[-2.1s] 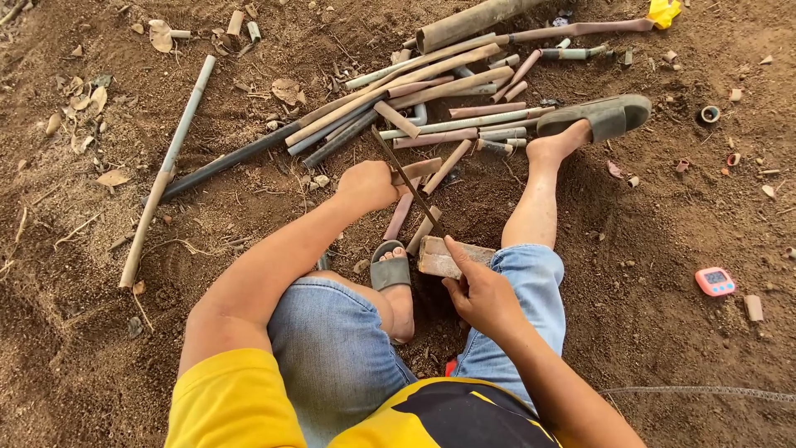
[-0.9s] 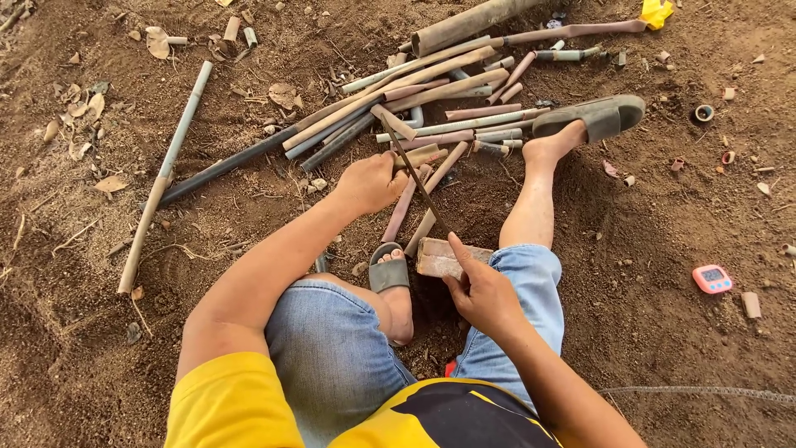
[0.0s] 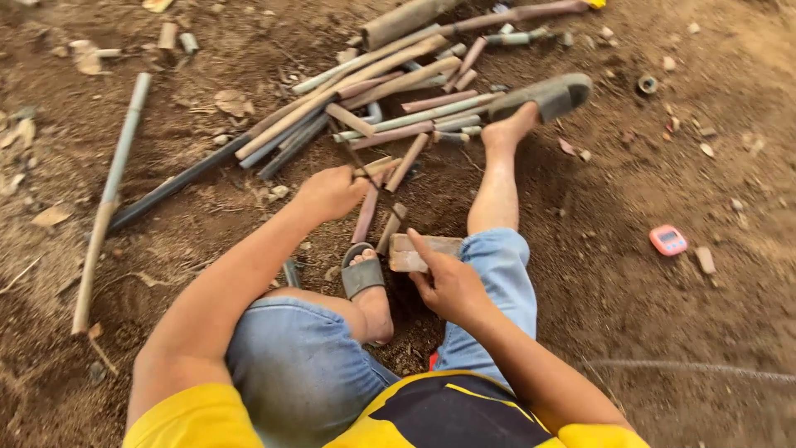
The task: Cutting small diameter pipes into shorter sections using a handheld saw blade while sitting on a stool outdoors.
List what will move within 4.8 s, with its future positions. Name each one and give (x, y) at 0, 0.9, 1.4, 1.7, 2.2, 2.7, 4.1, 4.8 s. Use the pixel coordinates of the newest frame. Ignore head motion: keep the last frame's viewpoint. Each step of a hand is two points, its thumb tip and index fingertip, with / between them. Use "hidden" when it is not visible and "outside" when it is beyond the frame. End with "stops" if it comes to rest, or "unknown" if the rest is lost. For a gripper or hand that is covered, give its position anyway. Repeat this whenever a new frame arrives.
thin dark hacksaw blade: (377, 187) (378, 199) (374, 181) (374, 182) (367, 177) (362, 180) (363, 181) (368, 185)
short pinkish-brown pipe: (371, 169) (368, 173) (387, 180) (387, 182) (379, 170) (377, 180) (376, 175) (382, 185)
left hand: (365, 186)/(354, 195) (362, 187)/(350, 189) (371, 190)/(362, 191) (378, 205)/(363, 204) (359, 196)/(353, 198) (352, 201)/(347, 205) (355, 199)/(348, 203) (358, 206)/(351, 211)

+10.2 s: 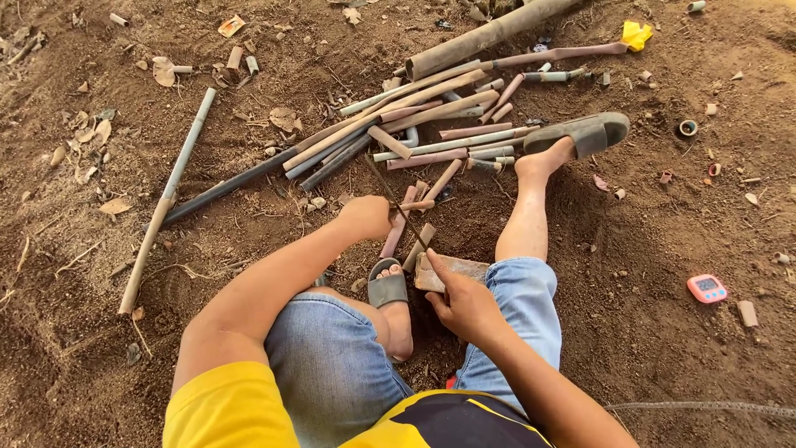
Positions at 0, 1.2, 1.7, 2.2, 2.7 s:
thin dark hacksaw blade: (396, 203) (407, 192) (396, 194) (403, 186) (397, 188)
short pinkish-brown pipe: (410, 207) (422, 191) (408, 190) (425, 203) (412, 193)
left hand: (390, 224)/(383, 230) (394, 209)/(385, 214) stops

